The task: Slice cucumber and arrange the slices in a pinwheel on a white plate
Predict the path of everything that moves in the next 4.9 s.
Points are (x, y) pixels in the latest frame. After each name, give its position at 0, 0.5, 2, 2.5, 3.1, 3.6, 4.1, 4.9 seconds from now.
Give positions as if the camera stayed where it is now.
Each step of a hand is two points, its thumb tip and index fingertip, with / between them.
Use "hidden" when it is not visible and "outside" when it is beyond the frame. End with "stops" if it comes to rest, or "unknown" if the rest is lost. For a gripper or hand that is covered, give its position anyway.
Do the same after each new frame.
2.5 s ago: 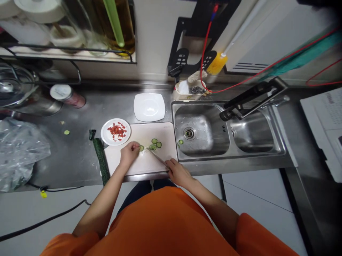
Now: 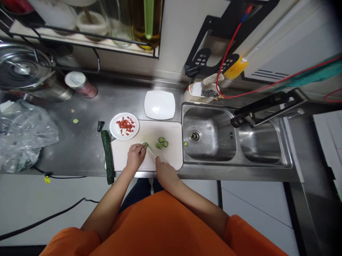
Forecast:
kitchen knife: (153, 155) (155, 158) (165, 159) (161, 158) (160, 157) (159, 157) (163, 161) (164, 162)
cucumber slice: (145, 145) (145, 145) (140, 139) (140, 139) (140, 139) (140, 139) (140, 139) hidden
cucumber slice: hidden hidden (151, 146) (150, 147) (150, 147) (150, 147) (143, 142) (140, 139)
left hand: (144, 149)/(146, 146) (145, 148)/(145, 146) (151, 145)/(150, 144) (149, 150)/(149, 146) (149, 150)/(149, 146) (149, 150)/(149, 146) (142, 143)/(140, 142) (165, 144)/(167, 143)
right hand: (161, 166)/(158, 161) (165, 171)/(160, 165) (176, 174)/(170, 164) (172, 171)/(166, 163) (169, 171)/(164, 162) (168, 171)/(163, 164) (176, 177)/(169, 169) (174, 175)/(168, 168)

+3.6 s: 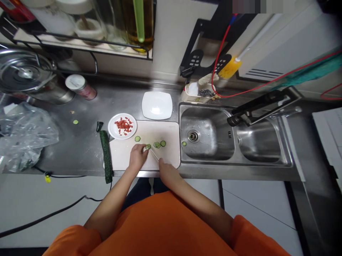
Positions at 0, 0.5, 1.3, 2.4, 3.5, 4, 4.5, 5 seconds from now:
cucumber slice: (148, 146) (140, 141) (138, 139) stops
left hand: (146, 149)/(146, 145) (140, 142)/(138, 142) (163, 143)/(164, 142) (147, 148)/(146, 142) (147, 149)/(147, 146) (146, 149)/(147, 146) (146, 149)/(147, 145) (143, 144)/(142, 144)
right hand: (165, 170)/(160, 163) (173, 176)/(167, 168) (171, 174)/(166, 167) (173, 173)/(166, 164) (168, 170)/(163, 163) (166, 168)/(162, 162) (165, 169)/(160, 163) (172, 176)/(166, 168)

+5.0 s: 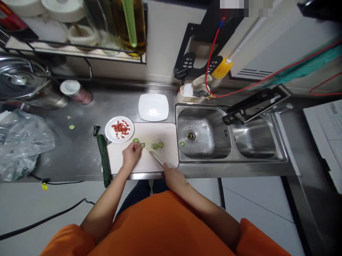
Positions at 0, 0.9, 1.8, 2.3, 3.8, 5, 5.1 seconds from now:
cucumber slice: (143, 145) (136, 140) (136, 140) (136, 140) (136, 140) hidden hidden
cucumber slice: (161, 145) hidden (146, 148) (145, 149) (145, 148) (138, 140) (137, 140)
left hand: (141, 146)/(140, 146) (161, 143)/(161, 143) (144, 147)/(149, 148) (143, 151)/(143, 147) (143, 149)/(143, 147) (137, 142)/(137, 142) (134, 140)/(134, 140)
right hand: (171, 176)/(165, 169) (170, 174)/(165, 169) (170, 171)/(165, 162) (166, 170)/(162, 163) (170, 179)/(164, 171) (175, 175)/(168, 168) (175, 175)/(168, 168)

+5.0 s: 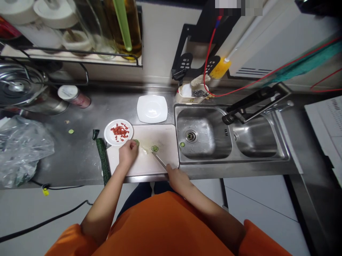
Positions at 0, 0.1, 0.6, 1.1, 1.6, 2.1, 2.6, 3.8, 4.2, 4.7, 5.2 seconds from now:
cucumber slice: hidden hidden (154, 148) (147, 149) (144, 151) (146, 151) (146, 151) (146, 151) (146, 151) (134, 149) (132, 150)
left hand: (136, 145)/(136, 145) (133, 143)/(134, 143) (154, 148)/(156, 145) (146, 149)/(146, 149) (144, 153)/(143, 148) (145, 153)/(148, 149) (144, 153)/(146, 149) (144, 153)/(145, 150) (144, 153)/(145, 150) (133, 150)/(132, 149) (155, 150)/(154, 150)
right hand: (175, 177)/(168, 171) (175, 177)/(168, 170) (174, 176)/(168, 170) (175, 177)/(167, 169) (169, 174)/(163, 165) (171, 173)/(166, 165) (169, 173)/(163, 165) (165, 173)/(160, 168) (168, 176)/(163, 170) stops

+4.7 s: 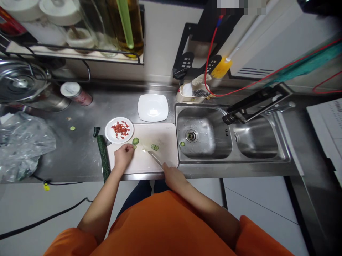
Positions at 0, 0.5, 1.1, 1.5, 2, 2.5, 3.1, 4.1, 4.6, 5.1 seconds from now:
cucumber slice: hidden hidden (151, 145) (146, 149) (147, 149) (147, 149) (147, 149) (136, 148) (135, 148) (133, 147)
left hand: (133, 147)/(132, 147) (155, 148)/(154, 148) (150, 146)/(150, 145) (145, 149)/(151, 147) (146, 151)/(147, 148) (144, 152)/(146, 148) (144, 152)/(146, 148) (136, 149)/(134, 149) (144, 147)/(144, 144) (152, 147)/(152, 148)

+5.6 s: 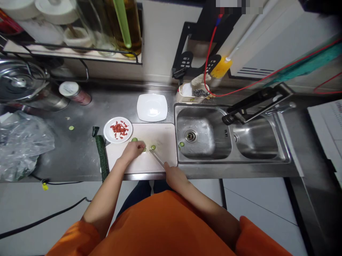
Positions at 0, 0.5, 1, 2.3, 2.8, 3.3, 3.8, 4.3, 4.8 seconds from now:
cucumber slice: (144, 149) (144, 148) (144, 148) (132, 148) (132, 148) hidden hidden hidden hidden
cucumber slice: (153, 147) (153, 147) (153, 147) (153, 147) (153, 147) (147, 148) stops
left hand: (142, 148)/(144, 150) (142, 150)/(143, 148) (142, 150)/(143, 147) (129, 148)/(128, 148) (152, 147)/(153, 145) (146, 147)/(146, 148) stops
right hand: (171, 174)/(165, 166) (167, 172)/(162, 166) (162, 170)/(158, 165) (171, 176)/(164, 170) (171, 177)/(165, 171) (173, 175)/(166, 169) (171, 171)/(166, 164) (166, 169)/(161, 164) (164, 167)/(160, 164)

